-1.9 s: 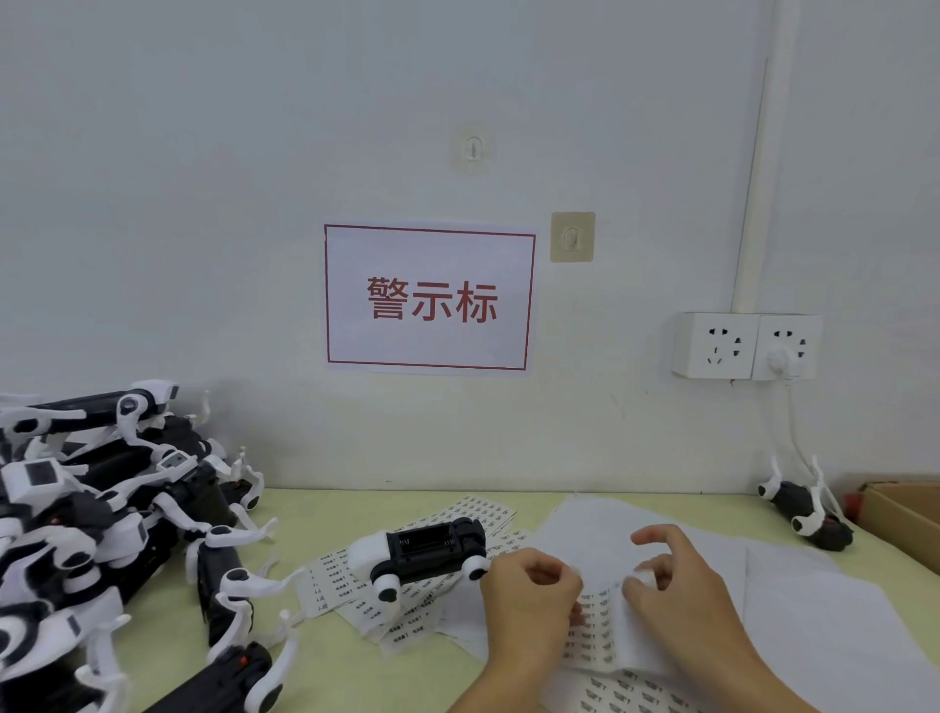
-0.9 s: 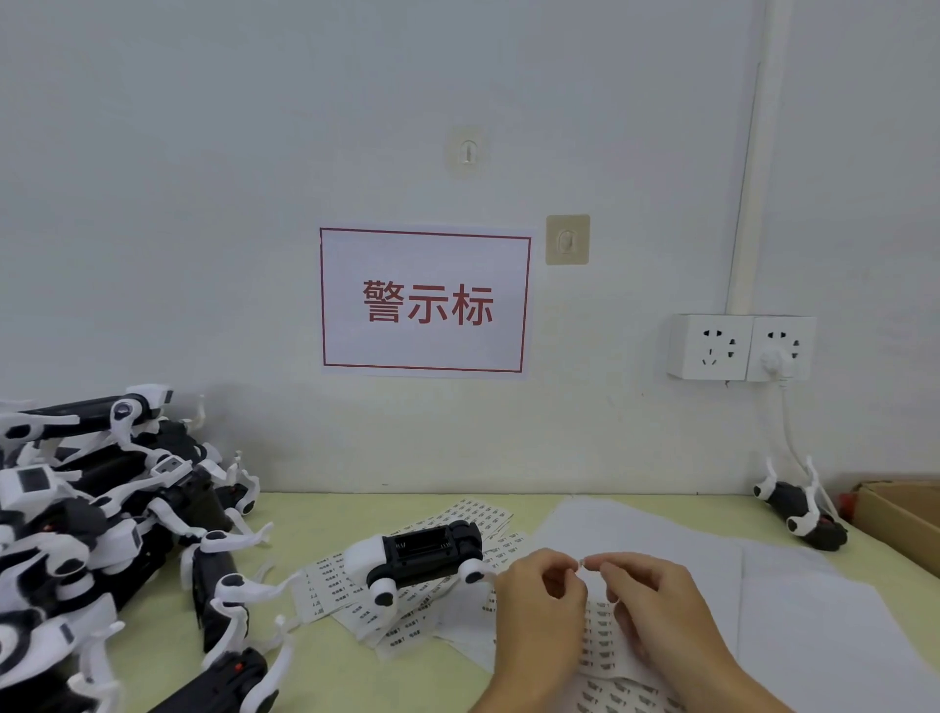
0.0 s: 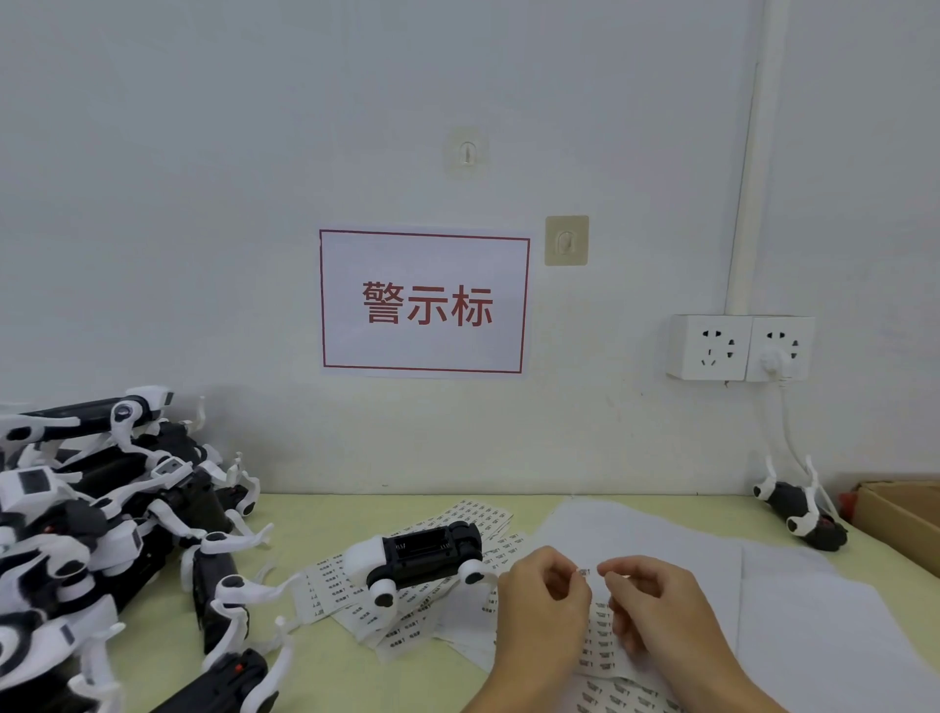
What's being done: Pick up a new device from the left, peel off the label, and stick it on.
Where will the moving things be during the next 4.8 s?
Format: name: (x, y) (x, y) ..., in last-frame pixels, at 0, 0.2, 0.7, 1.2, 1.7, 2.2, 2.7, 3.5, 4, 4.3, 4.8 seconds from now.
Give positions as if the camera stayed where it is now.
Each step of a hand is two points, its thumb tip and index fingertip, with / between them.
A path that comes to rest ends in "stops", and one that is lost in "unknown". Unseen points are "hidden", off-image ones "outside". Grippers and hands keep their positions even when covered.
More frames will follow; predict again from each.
black and white toy robot dog: (416, 556) (416, 556) (416, 556) (416, 556) (425, 548) (485, 510) (532, 517) (551, 517) stops
small white label sticker: (585, 572) (588, 575) (598, 577) (594, 578) (591, 577) (585, 532) (589, 496) (577, 500) stops
left hand: (580, 573)/(587, 586) (583, 574)/(591, 590) (558, 566)/(573, 587) (500, 527)/(517, 472) (447, 564)/(437, 512) (521, 489)/(527, 460) (557, 520)/(574, 440) (577, 521)/(598, 439) (581, 521)/(605, 443) (583, 520)/(606, 444) (583, 509)/(607, 447)
right hand: (609, 576)/(593, 577) (595, 578)/(589, 585) (603, 580)/(600, 598) (597, 582)/(598, 598) (595, 579)/(593, 598) (592, 533)/(591, 554) (595, 492)/(602, 519) (581, 497)/(588, 509) (581, 501)/(587, 513) stops

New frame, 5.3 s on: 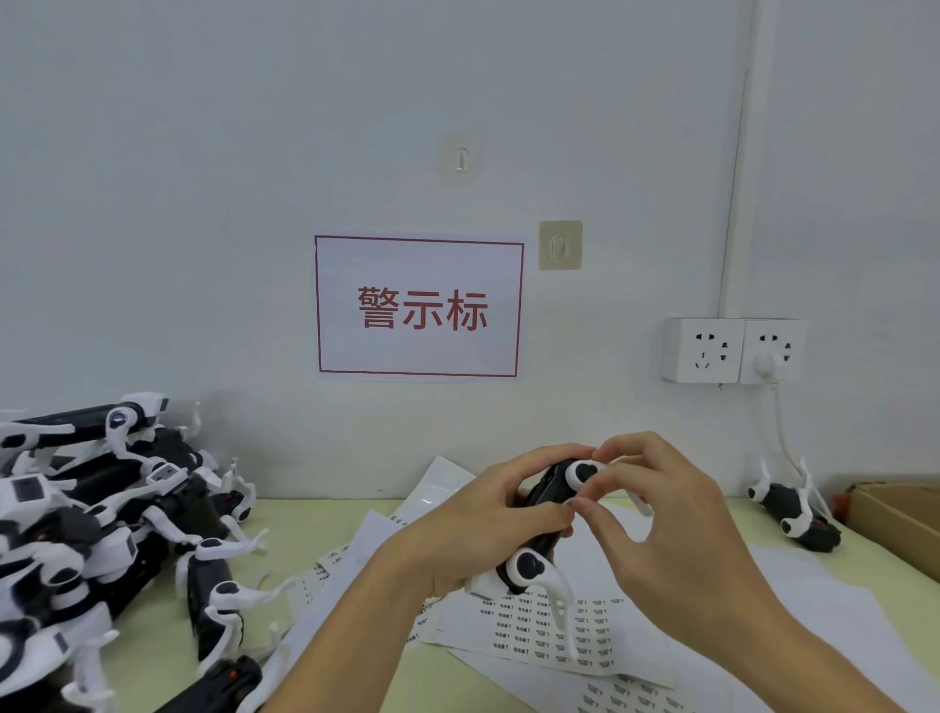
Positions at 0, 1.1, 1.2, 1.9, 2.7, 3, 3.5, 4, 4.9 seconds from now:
black and white toy robot dog: (542, 523) (546, 519) (545, 520) (555, 521) (556, 519) (549, 512) (543, 530) (576, 462) (662, 529)
small white label sticker: (568, 503) hidden hidden hidden (583, 504) (582, 491) (577, 522) (614, 475) (679, 522)
left hand: (576, 507)/(601, 448) (580, 507)/(606, 444) (579, 506)/(608, 445) (587, 511)/(620, 448) (579, 528)/(616, 444) (583, 494)/(604, 434) (568, 526)/(596, 422) (558, 508)/(545, 443) (562, 538)/(573, 530)
right hand: (570, 508)/(575, 518) (583, 512)/(584, 509) (582, 511)/(585, 507) (580, 492)/(615, 504) (589, 505)/(573, 474) (585, 523)/(572, 465) (590, 498)/(562, 465) (624, 479)/(616, 429) (696, 514)/(681, 545)

